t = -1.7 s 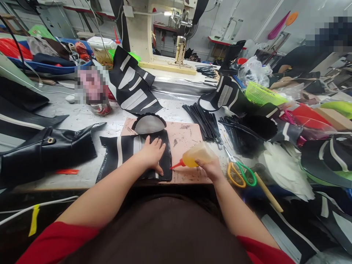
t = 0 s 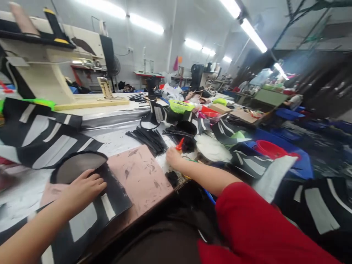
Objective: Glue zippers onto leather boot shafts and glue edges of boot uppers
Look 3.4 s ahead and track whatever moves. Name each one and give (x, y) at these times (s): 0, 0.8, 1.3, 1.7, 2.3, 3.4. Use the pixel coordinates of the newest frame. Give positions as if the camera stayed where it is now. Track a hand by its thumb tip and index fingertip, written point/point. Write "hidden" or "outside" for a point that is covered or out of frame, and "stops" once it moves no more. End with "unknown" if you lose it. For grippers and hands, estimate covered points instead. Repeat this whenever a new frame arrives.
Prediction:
black leather boot upper with grey lining patches: (83, 205) (210, 202) (321, 199) outside hidden hidden
right hand: (169, 158)/(168, 159) (215, 199)/(225, 184) (303, 210)/(318, 218) outside unknown

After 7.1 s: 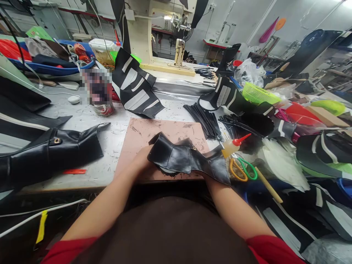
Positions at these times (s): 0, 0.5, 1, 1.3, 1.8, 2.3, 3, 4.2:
glue bottle with red nozzle: (229, 148) (229, 148) (229, 148) (229, 148) (225, 145) (216, 137) (205, 126) (205, 128)
black leather boot upper with grey lining patches: (186, 159) (188, 167) (172, 160) (149, 144) (149, 135) (145, 142) (144, 144) hidden
left hand: (162, 148)/(160, 148) (165, 156)/(164, 152) (160, 185)/(162, 176) (136, 161)/(131, 166) (180, 143)/(175, 140) (174, 165)/(179, 150) (174, 167)/(179, 153) unknown

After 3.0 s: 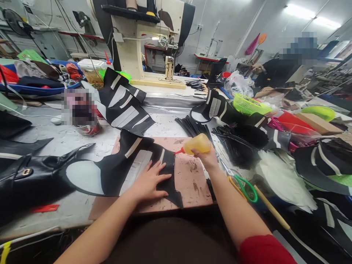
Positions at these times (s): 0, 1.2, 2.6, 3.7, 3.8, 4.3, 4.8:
glue bottle with red nozzle: (197, 145) (197, 146) (199, 153) (199, 167) (198, 173) (200, 174) (203, 174)
right hand: (192, 149)/(200, 142) (194, 147)/(201, 144) (197, 154)/(200, 152) (196, 168)/(199, 161) (196, 172)/(198, 164) (198, 177)/(200, 166) (201, 179)/(201, 162)

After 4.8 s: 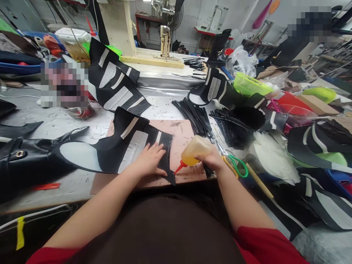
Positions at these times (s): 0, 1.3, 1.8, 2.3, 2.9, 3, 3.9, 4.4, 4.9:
glue bottle with red nozzle: (195, 151) (202, 140) (169, 121) (169, 122) (176, 133) (177, 132) (187, 148) (189, 157) (186, 152)
black leather boot upper with grey lining patches: (128, 147) (124, 159) (125, 163) (124, 162) (124, 162) (123, 161) stops
left hand: (165, 176)/(164, 153) (151, 179)/(153, 150) (152, 181)/(152, 153) stops
right hand: (194, 157)/(195, 142) (204, 144)/(201, 137) (164, 124)/(172, 118) (165, 126)/(173, 119) (174, 133)/(177, 125) (175, 135)/(178, 128) (185, 150)/(186, 144) (188, 160)/(190, 151) (184, 157)/(189, 143)

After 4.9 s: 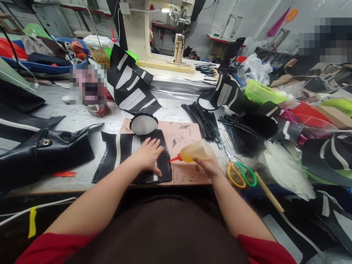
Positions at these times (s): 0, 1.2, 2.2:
glue bottle with red nozzle: (195, 153) (247, 152) hidden
black leather boot upper with grey lining patches: (135, 154) (139, 159) outside
left hand: (161, 176)/(162, 150) (151, 144)/(149, 148) outside
right hand: (192, 157)/(198, 144) (237, 150)/(235, 153) outside

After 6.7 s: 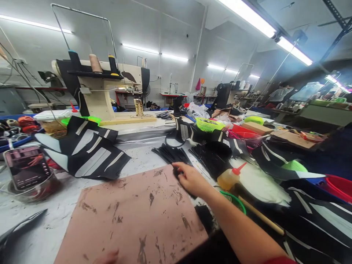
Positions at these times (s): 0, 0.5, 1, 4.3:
black zipper: (176, 169) outside outside outside
right hand: (181, 177)/(173, 168) (160, 260)/(152, 263) outside outside/(176, 259)

